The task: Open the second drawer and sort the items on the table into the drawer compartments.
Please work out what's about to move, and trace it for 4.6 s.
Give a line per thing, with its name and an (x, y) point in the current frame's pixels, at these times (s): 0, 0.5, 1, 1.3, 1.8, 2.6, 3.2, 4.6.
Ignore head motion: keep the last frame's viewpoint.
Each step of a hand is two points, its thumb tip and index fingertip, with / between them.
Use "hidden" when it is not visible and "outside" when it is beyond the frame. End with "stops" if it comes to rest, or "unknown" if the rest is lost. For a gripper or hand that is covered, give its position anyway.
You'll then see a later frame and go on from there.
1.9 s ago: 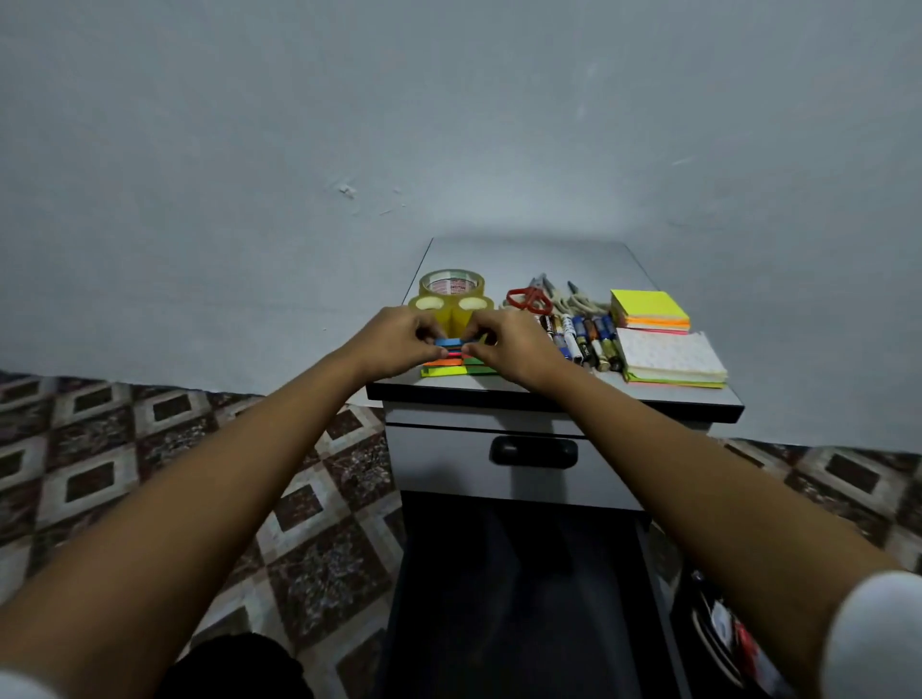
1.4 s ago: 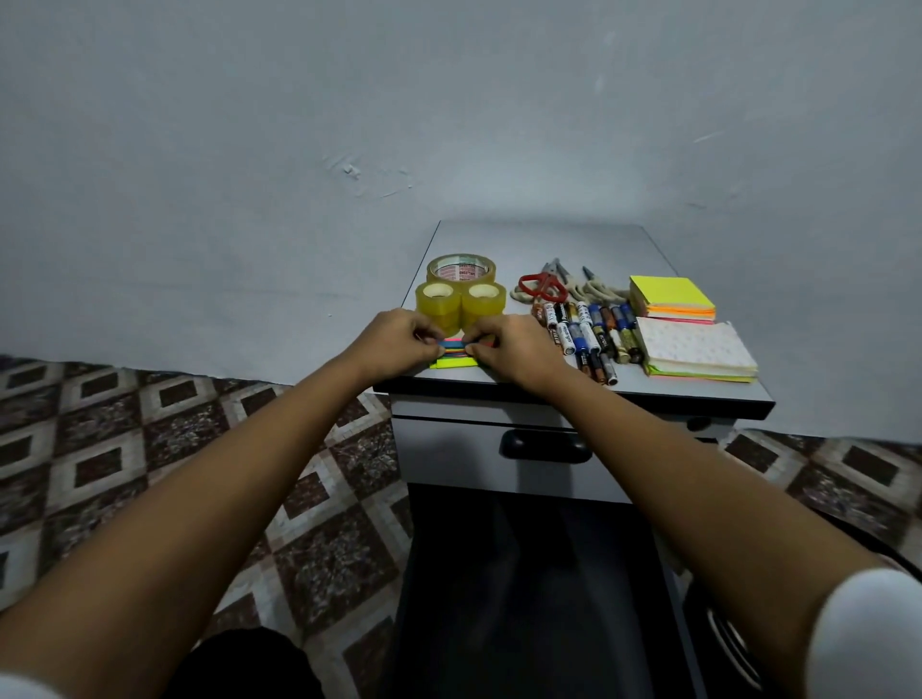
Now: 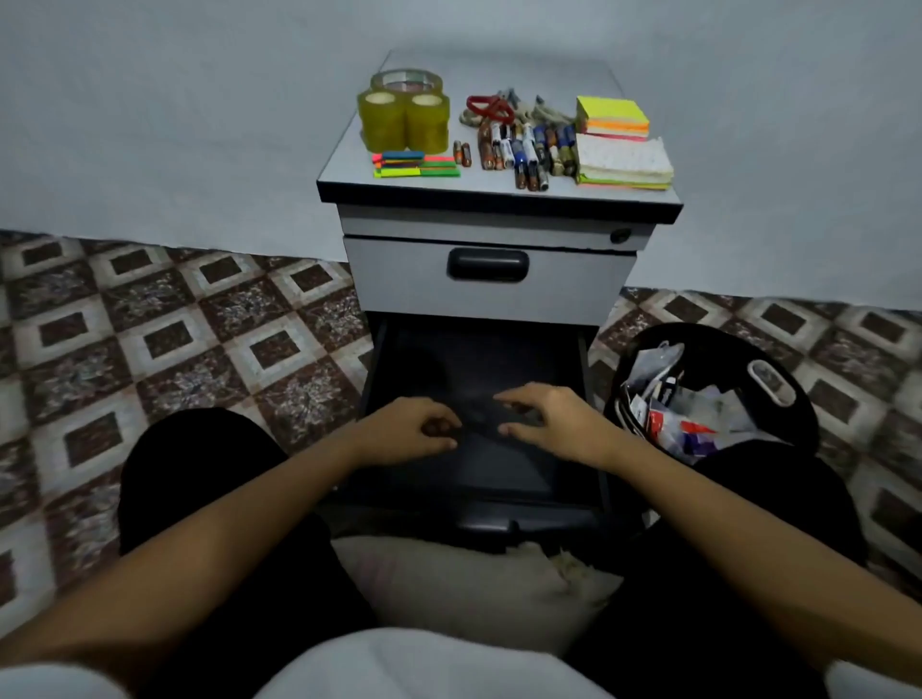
gray drawer with dark interior: (478, 432) (474, 428) (478, 396) (479, 372) (480, 351) (485, 318) (485, 318) hidden
gray drawer with cardboard compartments: (487, 281) (487, 281) (487, 281) (487, 281) (487, 281) (486, 277) (486, 294) (481, 347)
left hand: (455, 443)/(458, 422) (417, 513)/(440, 489) (438, 412)/(435, 400) (441, 360)/(353, 338) (443, 323)/(369, 334) (460, 264)/(475, 268) (456, 285)/(479, 291) (431, 334)/(397, 366)
right hand: (499, 430)/(494, 396) (532, 524)/(522, 505) (530, 421)/(530, 402) (530, 369)/(605, 351) (529, 333)/(596, 339) (517, 266)/(503, 272) (516, 283)/(503, 293) (524, 357)/(562, 386)

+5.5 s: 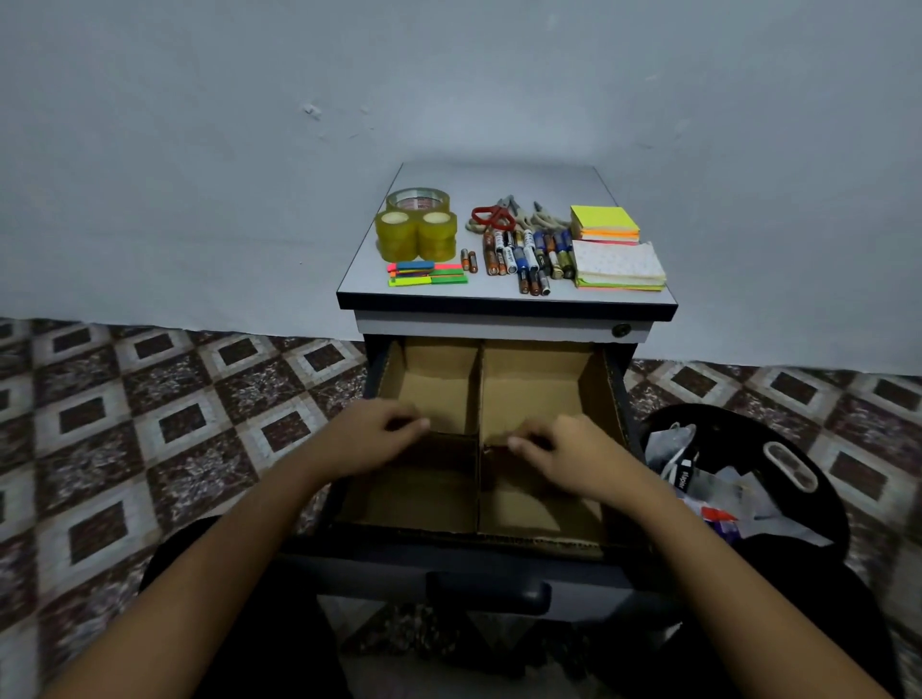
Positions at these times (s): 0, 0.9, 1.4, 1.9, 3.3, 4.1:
small yellow tape roll: (396, 222) (396, 226) (402, 275) (449, 389) hidden hidden
small yellow tape roll: (436, 223) (438, 224) (483, 260) (508, 391) (444, 376) (420, 385)
left hand: (427, 419)/(431, 425) (411, 237)/(396, 225) (420, 291)/(398, 254) (459, 406)/(450, 384) (385, 375)/(377, 356) (379, 390)/(369, 370)
right hand: (506, 438)/(502, 445) (423, 236)/(438, 214) (464, 276)/(487, 232) (490, 407)/(516, 365) (432, 391)/(444, 350) (425, 392)/(437, 374)

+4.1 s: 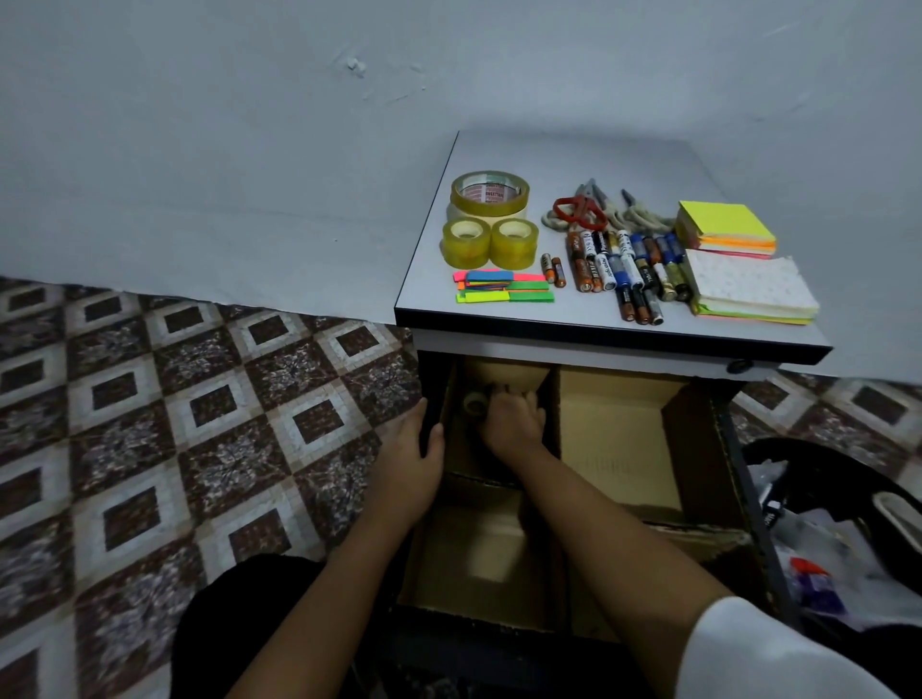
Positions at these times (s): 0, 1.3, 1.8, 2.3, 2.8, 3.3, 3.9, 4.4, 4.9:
small yellow tape roll: (477, 405) (534, 412) stops
small yellow tape roll: (467, 236) (468, 233) (470, 222) (493, 372) (481, 401) (478, 401) hidden hidden hidden
small yellow tape roll: (514, 238) (516, 234) (527, 220) (580, 361) (586, 431) (585, 430) (497, 408) (475, 394) (476, 395)
left hand: (437, 421)/(423, 392) (488, 246)/(448, 214) (487, 236)/(458, 210) (511, 391)/(485, 342) (539, 416)/(526, 406) (542, 410)/(524, 396) (446, 417)/(427, 385) (444, 424)/(425, 387) (443, 425)/(426, 389)
right hand: (484, 415)/(496, 392) (502, 234)/(538, 215) (509, 230)/(537, 212) (564, 381)/(590, 331) (568, 447)/(598, 406) (567, 446)/(598, 406) (487, 424)/(501, 383) (477, 400)/(492, 397) (467, 403)/(491, 377)

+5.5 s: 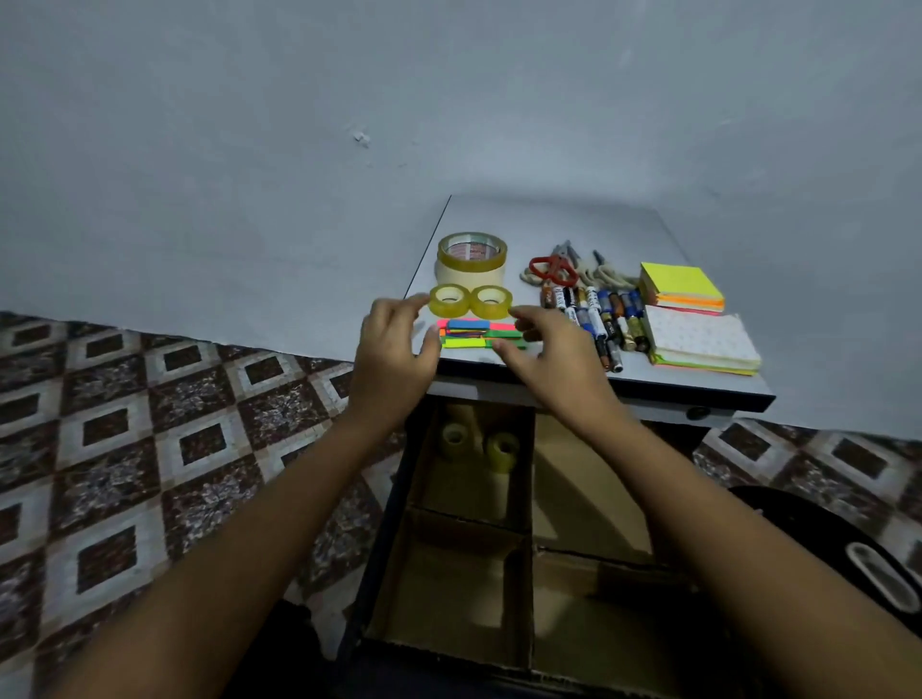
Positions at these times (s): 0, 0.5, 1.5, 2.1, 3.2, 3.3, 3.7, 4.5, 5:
small yellow tape roll: (449, 300) (455, 294) (437, 298) (486, 460) (459, 436) stops
small yellow tape roll: (491, 301) (492, 300) (519, 280) (555, 473) (537, 462) (514, 450) (463, 428) (455, 428) (506, 437)
left hand: (432, 325)/(425, 293) (477, 304)/(449, 296) (459, 307)/(431, 274) (499, 481)/(483, 452) (474, 445)/(463, 407) (449, 448)/(438, 413) (422, 460)/(408, 427) (422, 459)/(409, 427) (435, 382)/(423, 353)
right hand: (492, 338)/(509, 299) (495, 278)/(519, 263) (504, 284)/(517, 274) (542, 486)/(569, 433) (524, 474)/(550, 426) (502, 462)/(526, 416) (451, 434)/(473, 411) (448, 438)/(471, 415) (489, 387)/(507, 355)

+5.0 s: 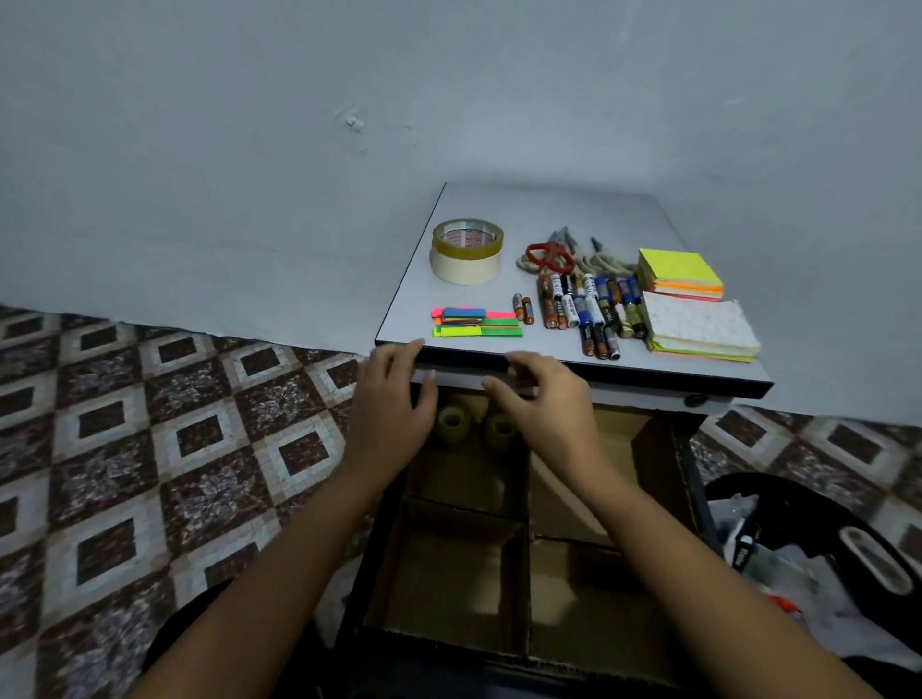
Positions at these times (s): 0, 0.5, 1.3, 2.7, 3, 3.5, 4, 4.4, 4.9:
large clear yellowish tape roll: (468, 238) (468, 236) (512, 224) (581, 404) (577, 441) (565, 442) (520, 454) (471, 466) (472, 474)
large cream masking tape roll: (465, 265) (465, 265) (472, 255) (485, 429) (487, 462) (477, 471) (470, 485) stops
left hand: (431, 372)/(418, 342) (435, 252)/(411, 231) (480, 243)/(455, 244) (514, 467)/(476, 392) (528, 482)/(479, 440) (505, 490)/(467, 438) (436, 441)/(441, 416) (415, 470)/(401, 434) (414, 471)/(400, 433)
right hand: (485, 376)/(503, 344) (469, 244)/(493, 231) (492, 239)/(525, 226) (565, 445)/(613, 354) (559, 481)/(608, 396) (546, 480)/(595, 399) (502, 488)/(541, 404) (466, 499)/(475, 415) (485, 501)/(463, 425)

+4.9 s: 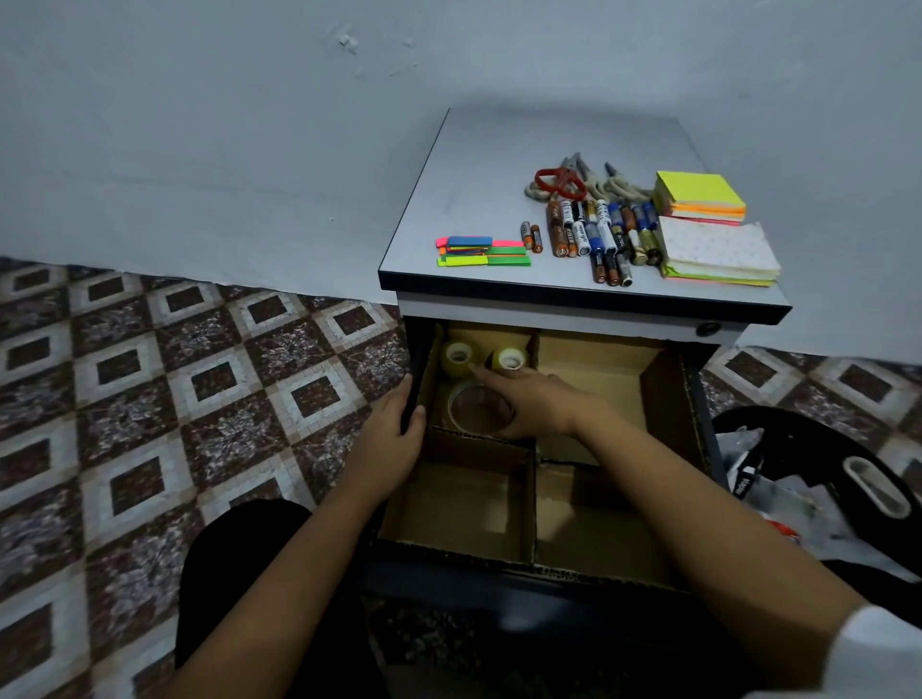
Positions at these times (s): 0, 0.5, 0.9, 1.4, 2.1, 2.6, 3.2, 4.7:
silver and black battery: (625, 270) (625, 270) (625, 270) (625, 270) (624, 272) (622, 274) (630, 267) (550, 491)
left hand: (422, 402)/(407, 367) (421, 403)/(406, 366) (422, 402)/(407, 367) (423, 401)/(408, 368) (594, 253)/(585, 256) (596, 267)/(590, 262) (583, 275)/(575, 280) (505, 499)/(512, 510)
right hand: (492, 430)/(470, 359) (496, 430)/(475, 360) (502, 424)/(480, 358) (533, 363)/(523, 342) (638, 258)/(645, 260) (626, 265)/(633, 269) (619, 265)/(637, 270) (542, 495)/(546, 482)

